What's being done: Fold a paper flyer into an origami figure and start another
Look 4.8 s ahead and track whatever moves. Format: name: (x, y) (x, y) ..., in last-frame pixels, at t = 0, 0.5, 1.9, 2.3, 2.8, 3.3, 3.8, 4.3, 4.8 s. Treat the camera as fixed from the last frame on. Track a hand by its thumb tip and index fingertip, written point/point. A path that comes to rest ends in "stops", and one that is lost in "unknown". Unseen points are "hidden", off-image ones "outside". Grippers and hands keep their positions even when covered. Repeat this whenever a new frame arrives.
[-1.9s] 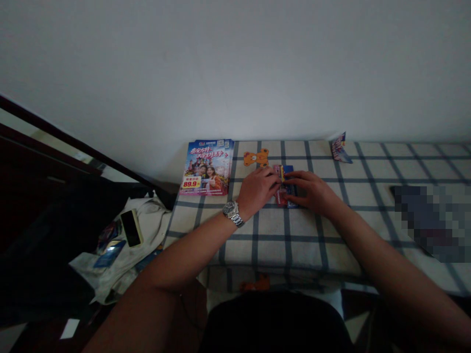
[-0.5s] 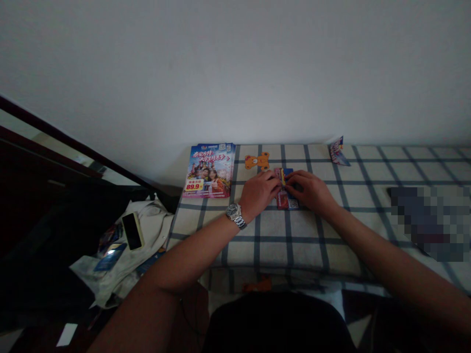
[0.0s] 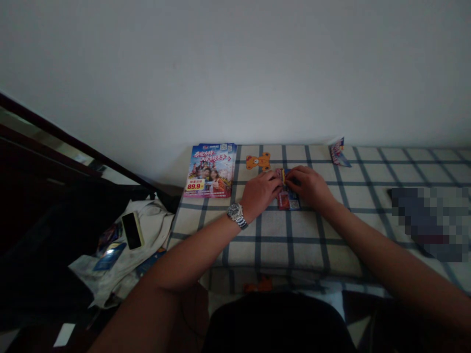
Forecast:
partly folded colorful paper flyer: (286, 190) (285, 191) (287, 190) (288, 189) (281, 184) stops
left hand: (281, 188)/(281, 187) (281, 188)/(280, 188) (282, 191)/(284, 187) (287, 200)/(290, 195) (282, 192)/(284, 187) (279, 189)/(282, 181) (277, 189)/(283, 179) (278, 190)/(282, 180) (279, 195)/(282, 180)
right hand: (287, 181)/(286, 182) (284, 169)/(285, 172) (289, 186)/(282, 179) (290, 186)/(283, 178) (292, 185)/(287, 180) (293, 187)/(289, 184) (291, 190)/(284, 183) (291, 189)/(284, 183) (289, 195)/(283, 183)

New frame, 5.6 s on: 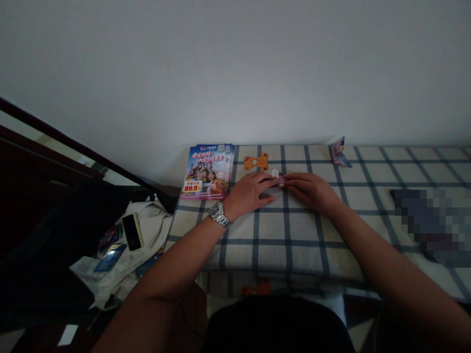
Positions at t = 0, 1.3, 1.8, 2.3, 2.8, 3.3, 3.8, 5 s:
left hand: (275, 198)/(280, 184) (270, 182)/(270, 171) (270, 183)/(273, 169) (279, 201)/(286, 191) (278, 199)/(284, 191) (273, 190)/(276, 180) (275, 191)/(276, 179) (276, 194)/(281, 185)
right hand: (290, 189)/(283, 186) (295, 179)/(294, 177) (294, 180)/(294, 174) (294, 182)/(293, 168) (291, 185)/(288, 182) (288, 191)/(285, 188) (285, 195)/(281, 189) (286, 196)/(281, 187)

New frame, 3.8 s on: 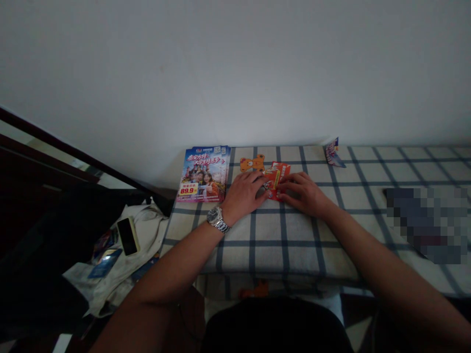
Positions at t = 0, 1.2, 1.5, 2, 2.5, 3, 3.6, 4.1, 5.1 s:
partly folded colorful paper flyer: (276, 181) (273, 187) (273, 186) (274, 184) (274, 183) (274, 185) (274, 184) (273, 184) (276, 191)
left hand: (270, 193)/(271, 181) (271, 196)/(276, 187) (272, 198)/(275, 188) (272, 194)/(275, 191) (271, 197)/(273, 190) (270, 191)/(271, 187) (269, 189)/(272, 184) (270, 191)/(274, 188) (276, 203)/(278, 197)

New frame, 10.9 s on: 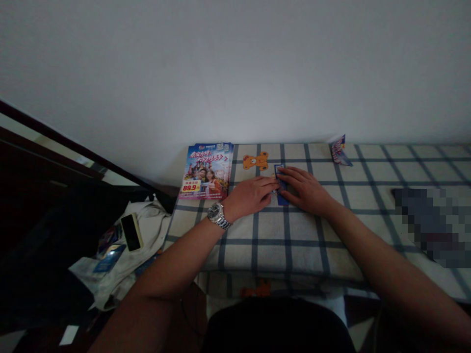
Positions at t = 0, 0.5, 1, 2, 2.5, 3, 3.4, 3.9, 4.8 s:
right hand: (282, 192)/(275, 177) (282, 192)/(276, 177) (287, 185)/(281, 177) (288, 186)/(283, 186) (287, 187)/(283, 187) (287, 186)/(283, 187) (288, 188)/(281, 187) (286, 183)/(284, 185) (284, 182)/(283, 183)

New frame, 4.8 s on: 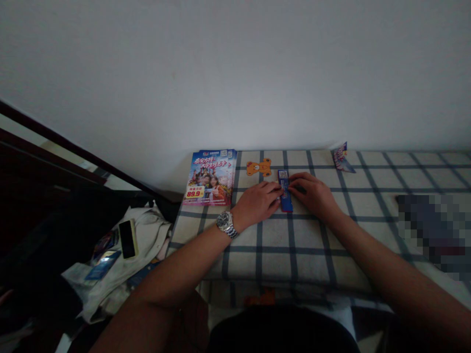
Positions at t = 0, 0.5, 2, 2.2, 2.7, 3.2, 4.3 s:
right hand: (290, 189)/(288, 190) (289, 191)/(288, 190) (292, 210)/(286, 192) (292, 211)/(287, 193) (290, 193)/(286, 191) (290, 190)/(288, 191) (286, 168)/(287, 170)

